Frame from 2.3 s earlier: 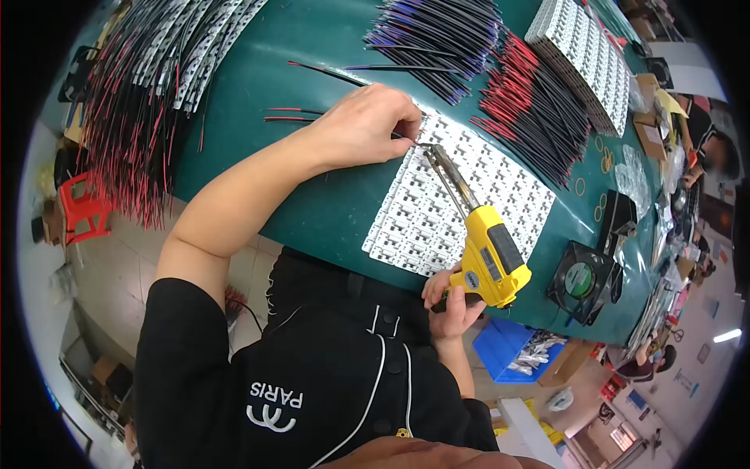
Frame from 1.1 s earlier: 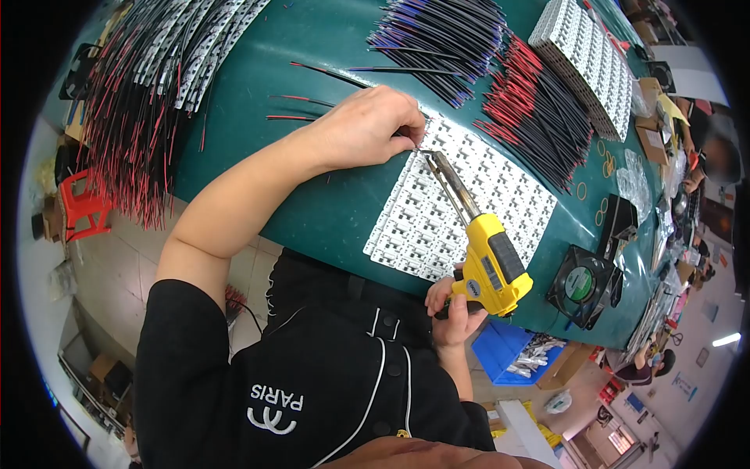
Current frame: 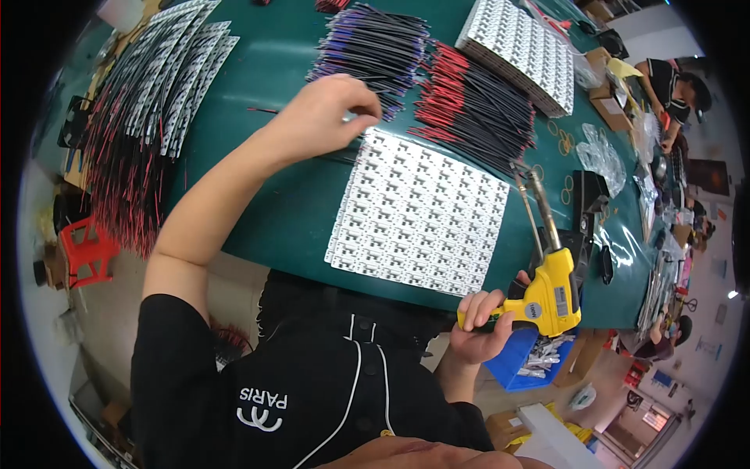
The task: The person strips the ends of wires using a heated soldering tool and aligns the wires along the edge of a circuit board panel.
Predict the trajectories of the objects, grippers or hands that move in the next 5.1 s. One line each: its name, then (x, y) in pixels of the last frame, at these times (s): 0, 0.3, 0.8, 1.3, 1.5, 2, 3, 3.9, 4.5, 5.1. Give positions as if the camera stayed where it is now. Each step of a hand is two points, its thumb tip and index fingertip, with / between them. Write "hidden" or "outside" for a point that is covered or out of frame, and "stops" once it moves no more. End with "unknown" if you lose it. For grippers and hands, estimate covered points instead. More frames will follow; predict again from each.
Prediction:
yellow soldering gun: (552, 288) (556, 300) (555, 317) (539, 296) (525, 282) (497, 267) (468, 262) (449, 263) (443, 261) (440, 257)
bunch of black wires with red tips: (478, 111) (478, 111) (489, 109) (328, 117) (304, 162) (302, 163) (294, 164) (298, 171) stops
left hand: (371, 119)/(372, 112) (494, 139)/(496, 134) (530, 123)/(530, 118) (372, 132)/(381, 117) (334, 173)/(340, 162) (330, 176)/(333, 166) (343, 172)/(343, 158) stops
right hand: (515, 310)/(520, 270) (524, 321)/(527, 286) (522, 337)/(527, 306) (505, 322)/(509, 286) (490, 311)/(494, 275) (460, 301)/(464, 261) (428, 295)/(437, 260) (416, 296)/(418, 269) (411, 294)/(413, 270) (406, 292)/(409, 273)

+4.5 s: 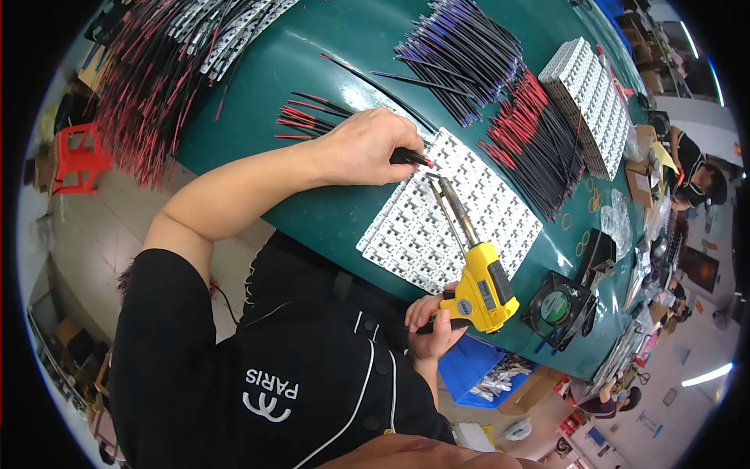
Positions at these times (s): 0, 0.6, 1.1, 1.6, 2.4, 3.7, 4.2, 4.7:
bunch of black wires with red tips: (357, 141) (358, 140) (359, 139) (360, 138) (360, 134) (362, 124) (356, 150) (355, 149)
right hand: (446, 308)/(448, 282) (440, 305)/(442, 284) (439, 302)/(441, 280) (451, 311)/(460, 275) (438, 307)/(440, 286) (458, 330)/(458, 287) (444, 325)/(445, 298) (436, 321)/(438, 298)

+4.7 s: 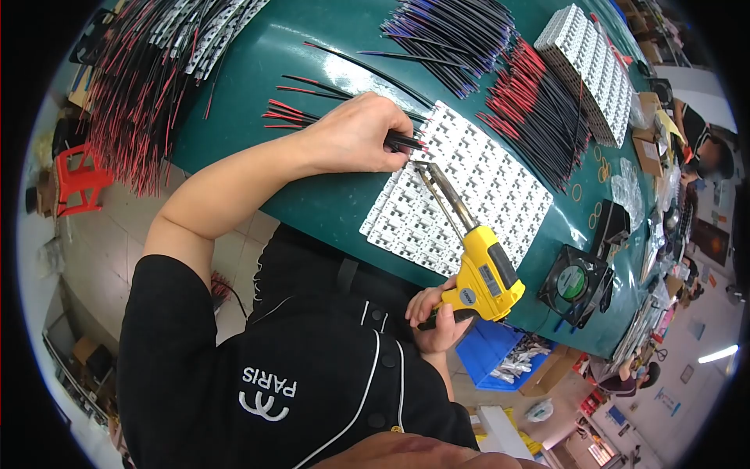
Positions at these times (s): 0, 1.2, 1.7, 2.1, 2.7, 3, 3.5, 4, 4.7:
yellow soldering gun: (486, 270) (486, 276) (482, 275) (495, 284) (487, 293) (481, 289) (483, 288) (478, 284) (484, 293)
bunch of black wires with red tips: (345, 130) (345, 129) (346, 128) (348, 121) (338, 156) (335, 155) (333, 148) stops
left hand: (401, 156)/(398, 141) (401, 158)/(404, 144) (399, 158)/(405, 146) (406, 143)/(411, 135) (393, 171)/(396, 156) (390, 174)/(393, 161) (388, 173)/(386, 162) stops
right hand: (445, 304)/(446, 280) (445, 308)/(446, 286) (442, 310)/(443, 283) (455, 316)/(458, 274) (448, 325)/(449, 285) (443, 322)/(442, 297) (442, 321)/(443, 297) (438, 317)/(439, 293) (443, 326)/(445, 300)

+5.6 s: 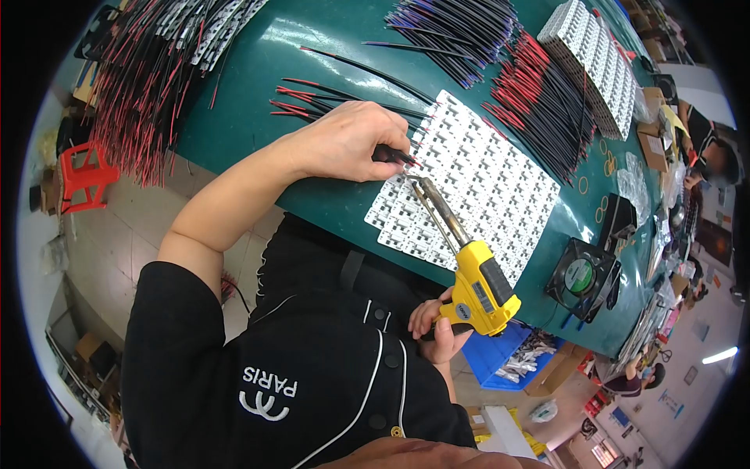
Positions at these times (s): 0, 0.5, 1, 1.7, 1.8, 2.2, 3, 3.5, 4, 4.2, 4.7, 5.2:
yellow soldering gun: (482, 285) (502, 292) (485, 273) (480, 271) (480, 270) (481, 270) (510, 291) (489, 292) (482, 289) (479, 285) (477, 281) (482, 285)
bunch of black wires with red tips: (346, 131) (346, 121) (341, 121) (341, 121) (341, 121) (341, 121) (332, 94) (326, 144) stops
left hand: (395, 167)/(399, 155) (397, 153)/(398, 139) (395, 147)/(398, 137) unknown
right hand: (440, 315)/(444, 291) (459, 323)/(464, 283) (441, 307)/(444, 285) (437, 304)/(440, 283) (437, 304)/(440, 283) (438, 304)/(439, 282) (476, 331)/(473, 279) (450, 325)/(454, 280) (440, 319)/(444, 288) (438, 318)/(441, 294) (436, 314)/(437, 292) (440, 316)/(445, 277)

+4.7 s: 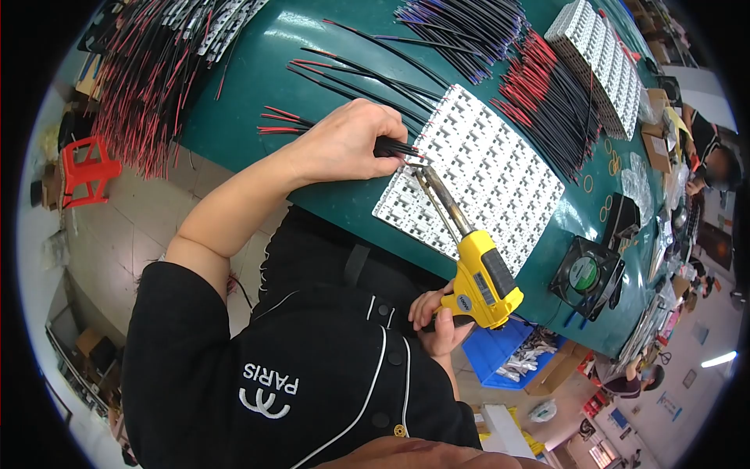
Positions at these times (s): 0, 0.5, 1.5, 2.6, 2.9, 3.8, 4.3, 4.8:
yellow soldering gun: (484, 276) (489, 279) (483, 280) (482, 280) (503, 289) (486, 294) (480, 288) (492, 300)
bunch of black wires with red tips: (340, 136) (340, 134) (340, 135) (340, 135) (340, 136) (327, 168) stops
right hand: (443, 307)/(443, 286) (448, 309)/(452, 271) (445, 311)/(445, 284) (443, 311)/(446, 274) (466, 323)/(465, 275) (444, 324)/(447, 299) (435, 318)/(442, 298) (447, 328)/(453, 287)

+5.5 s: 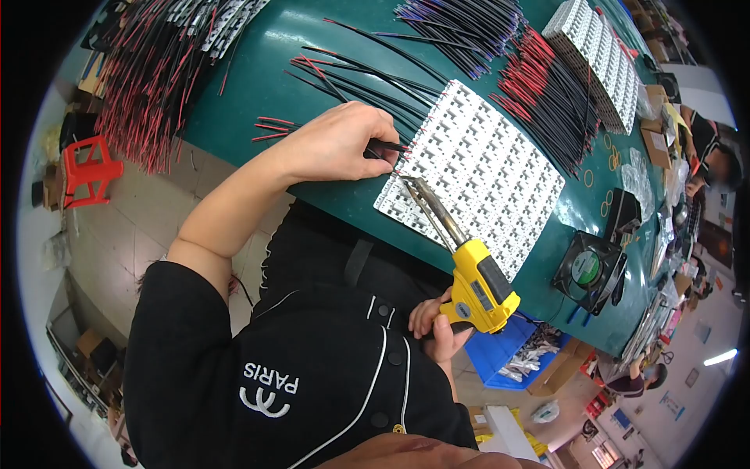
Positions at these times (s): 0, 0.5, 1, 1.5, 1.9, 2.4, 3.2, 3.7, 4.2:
yellow soldering gun: (479, 283) (482, 287) (496, 291) (486, 297) (478, 296) (478, 295) (484, 299) (477, 295) (475, 294)
bunch of black wires with red tips: (334, 138) (335, 136) (326, 119) (319, 173) (319, 172) (320, 166) (323, 163) (324, 158) (328, 151)
left hand: (384, 167)/(384, 154) (384, 164)/(385, 154) (383, 123)/(384, 121) (380, 184)/(382, 173) stops
right hand: (438, 315)/(442, 294) (441, 316)/(446, 281) (455, 320)/(460, 278) (444, 328)/(450, 286) (436, 328)/(442, 303) (435, 328)/(441, 303) (440, 328)/(447, 290) (433, 329)/(439, 308) (435, 329)/(440, 298)

